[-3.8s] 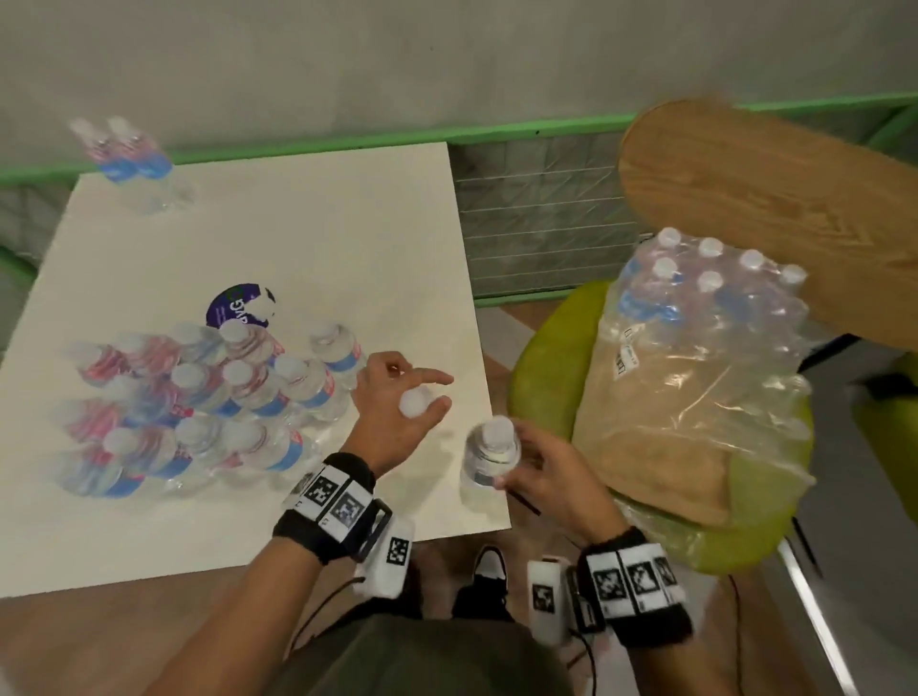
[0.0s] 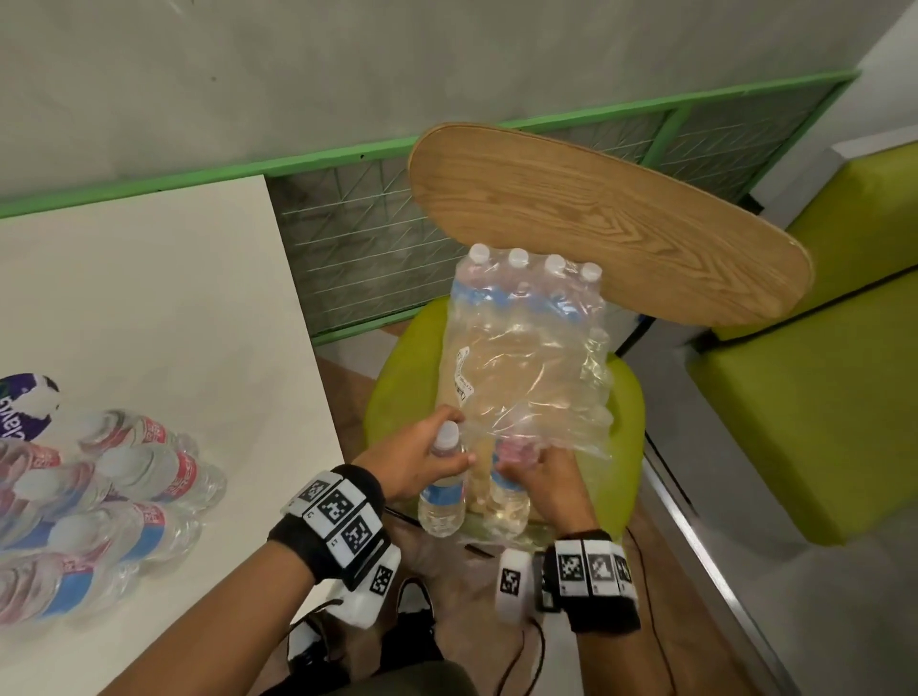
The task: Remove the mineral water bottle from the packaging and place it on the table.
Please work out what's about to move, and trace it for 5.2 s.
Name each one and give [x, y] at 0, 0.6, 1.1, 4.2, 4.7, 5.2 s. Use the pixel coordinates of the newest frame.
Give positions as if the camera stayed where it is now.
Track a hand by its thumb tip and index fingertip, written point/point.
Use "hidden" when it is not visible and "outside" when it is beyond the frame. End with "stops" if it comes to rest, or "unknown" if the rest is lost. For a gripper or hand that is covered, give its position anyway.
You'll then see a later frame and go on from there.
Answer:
small clear water bottle: [443, 485] [222, 520] [153, 583] [140, 586] stops
small clear water bottle: [509, 485] [282, 503] [193, 516] [187, 523] stops
small clear water bottle: hidden hidden hidden [558, 277] [535, 380] [515, 469]
left hand: [479, 456]/[470, 424] [237, 526]/[224, 496] [153, 599]/[143, 554] [502, 436]/[514, 383] [507, 432]/[516, 382] [495, 444]/[507, 392]
right hand: [500, 465]/[510, 453] [269, 556]/[266, 491] [177, 565]/[170, 493] unknown

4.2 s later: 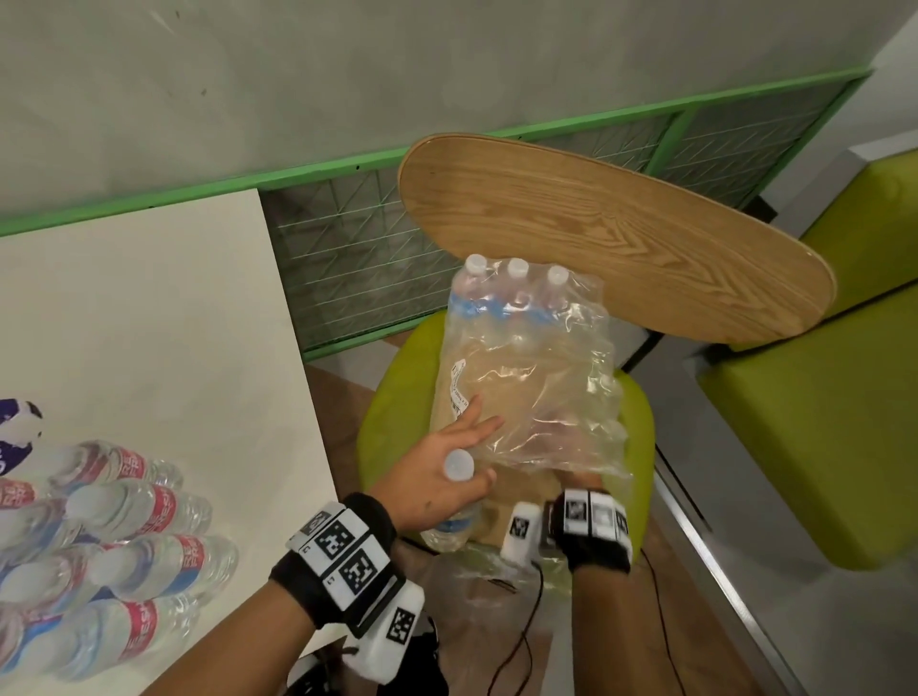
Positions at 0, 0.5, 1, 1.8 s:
small clear water bottle: [453, 505] [461, 493] [448, 507] outside
small clear water bottle: [556, 299] [533, 409] [513, 504] outside
left hand: [496, 473]/[510, 414] [502, 469]/[512, 412] [489, 482]/[503, 424] outside

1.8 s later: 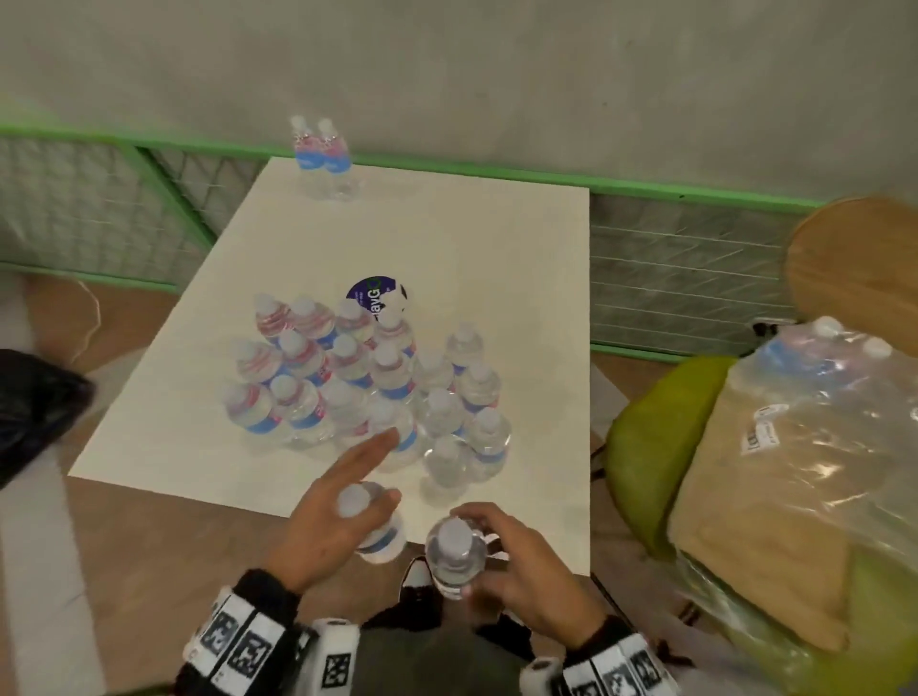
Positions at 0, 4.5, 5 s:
small clear water bottle: hidden [770, 516] [797, 505]
small clear water bottle: [863, 349] [863, 349] [831, 447]
left hand: [408, 494]/[410, 438] [846, 519]/[853, 467] [858, 523]/[873, 500]

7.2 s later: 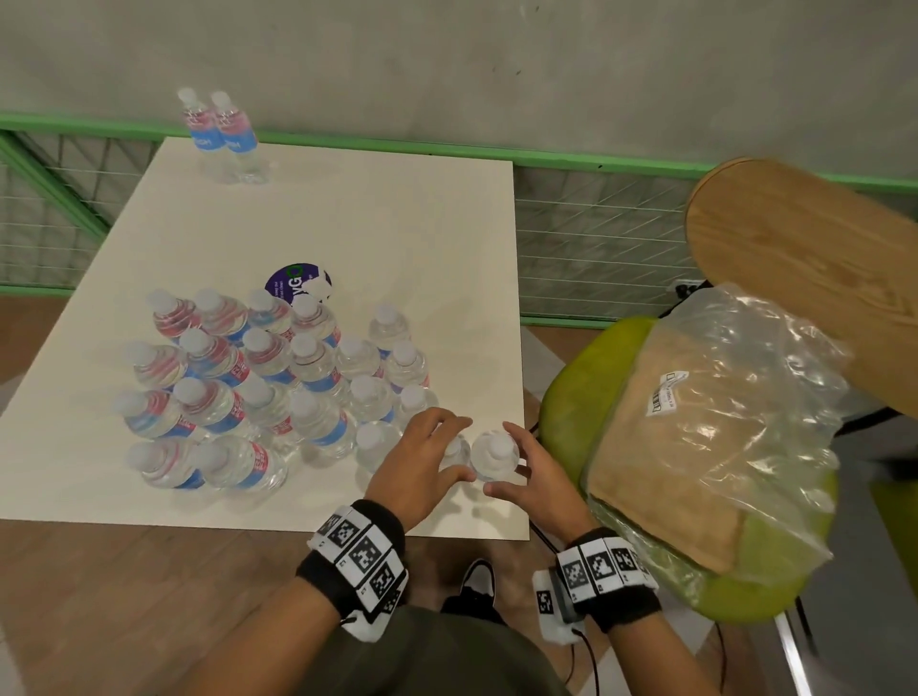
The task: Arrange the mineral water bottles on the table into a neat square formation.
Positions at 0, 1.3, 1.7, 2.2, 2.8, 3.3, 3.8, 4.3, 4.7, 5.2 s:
small clear water bottle: [174, 314] [159, 322] [155, 291] [146, 160] [175, 161] [183, 159] [188, 152] stops
small clear water bottle: [221, 313] [193, 310] [213, 290] [234, 168] [250, 158] [255, 157] [263, 136] [260, 133] stops
left hand: [477, 466]/[471, 418] [168, 303]/[185, 283] [159, 279]/[159, 269] [148, 142]/[154, 135] [179, 144]/[183, 130] [185, 152]/[192, 132] [189, 152]/[190, 126] stops
right hand: [480, 489]/[499, 425] [165, 288]/[183, 267] [194, 272]/[201, 263] [223, 143]/[225, 137] [242, 142]/[242, 129] [251, 151]/[252, 130] [260, 129]/[273, 113] [254, 124]/[269, 110] stops

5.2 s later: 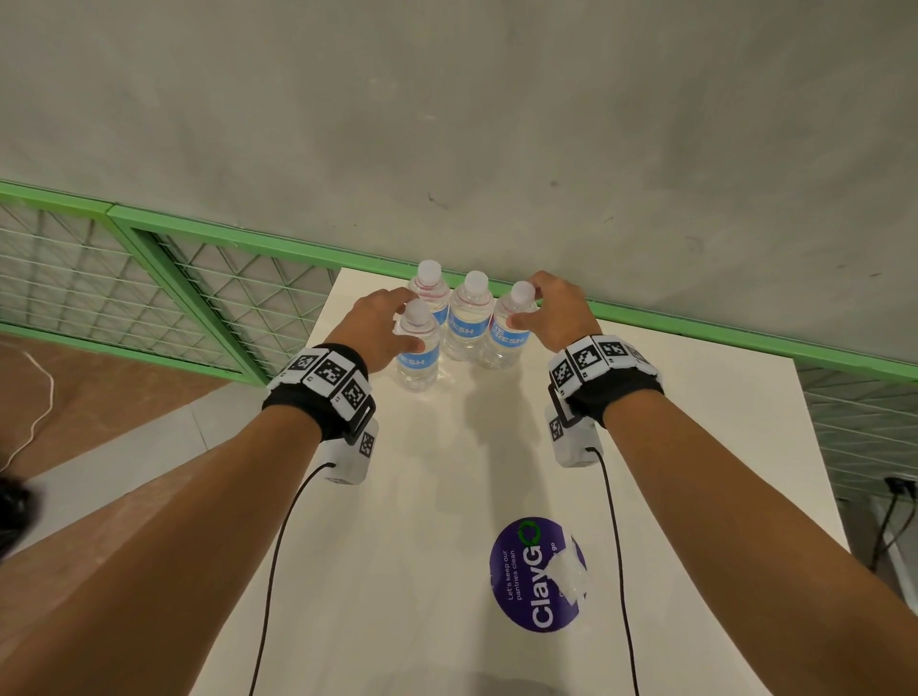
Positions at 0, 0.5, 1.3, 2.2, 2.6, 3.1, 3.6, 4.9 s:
small clear water bottle: outside outside outside outside [453, 499] [451, 435] [453, 388] [465, 362]
small clear water bottle: outside outside outside [570, 682] [549, 503] [545, 445] [545, 393] [552, 336]
left hand: [422, 346]/[417, 303] [428, 346]/[416, 304] [515, 607]/[515, 569] outside [455, 497]/[480, 479] [461, 462]/[475, 404] [454, 390]/[471, 339] [459, 357]/[481, 313]
right hand: [510, 320]/[527, 296] [509, 321]/[525, 295] [537, 685]/[516, 587] outside/[556, 652] [552, 505]/[538, 465] [549, 470]/[549, 411] [548, 408]/[562, 363] [559, 344]/[571, 301]

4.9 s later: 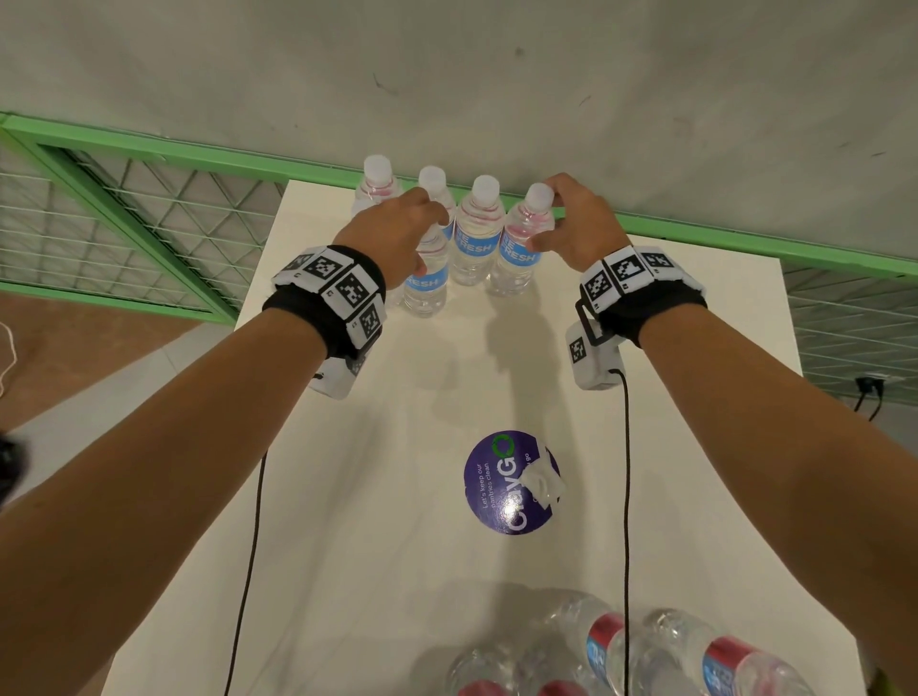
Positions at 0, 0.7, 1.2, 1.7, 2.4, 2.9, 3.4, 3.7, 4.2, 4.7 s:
small clear water bottle: hidden hidden [375, 258] [370, 239] stops
small clear water bottle: [483, 674] [483, 674] [483, 674] [483, 674] [491, 654] [457, 360] [463, 347] [462, 338] [467, 304] [472, 290]
small clear water bottle: [605, 641] [605, 641] [605, 641] [605, 641] [580, 490] [570, 412] [566, 386] [566, 374] [565, 326] [575, 278]
left hand: [418, 267]/[440, 217] [419, 268]/[442, 211] [365, 252]/[372, 199] outside/[531, 625] outside [477, 380]/[478, 346] [476, 379]/[481, 332] [466, 366]/[481, 313] [459, 314]/[495, 265] [475, 284]/[494, 239]
right hand: [529, 248]/[542, 199] [526, 254]/[542, 201] [552, 281]/[584, 220] outside/[591, 662] [608, 509]/[577, 470] [603, 399]/[587, 394] [580, 418]/[583, 359] [575, 405]/[586, 348] [571, 349]/[585, 297] [582, 293]/[603, 246]

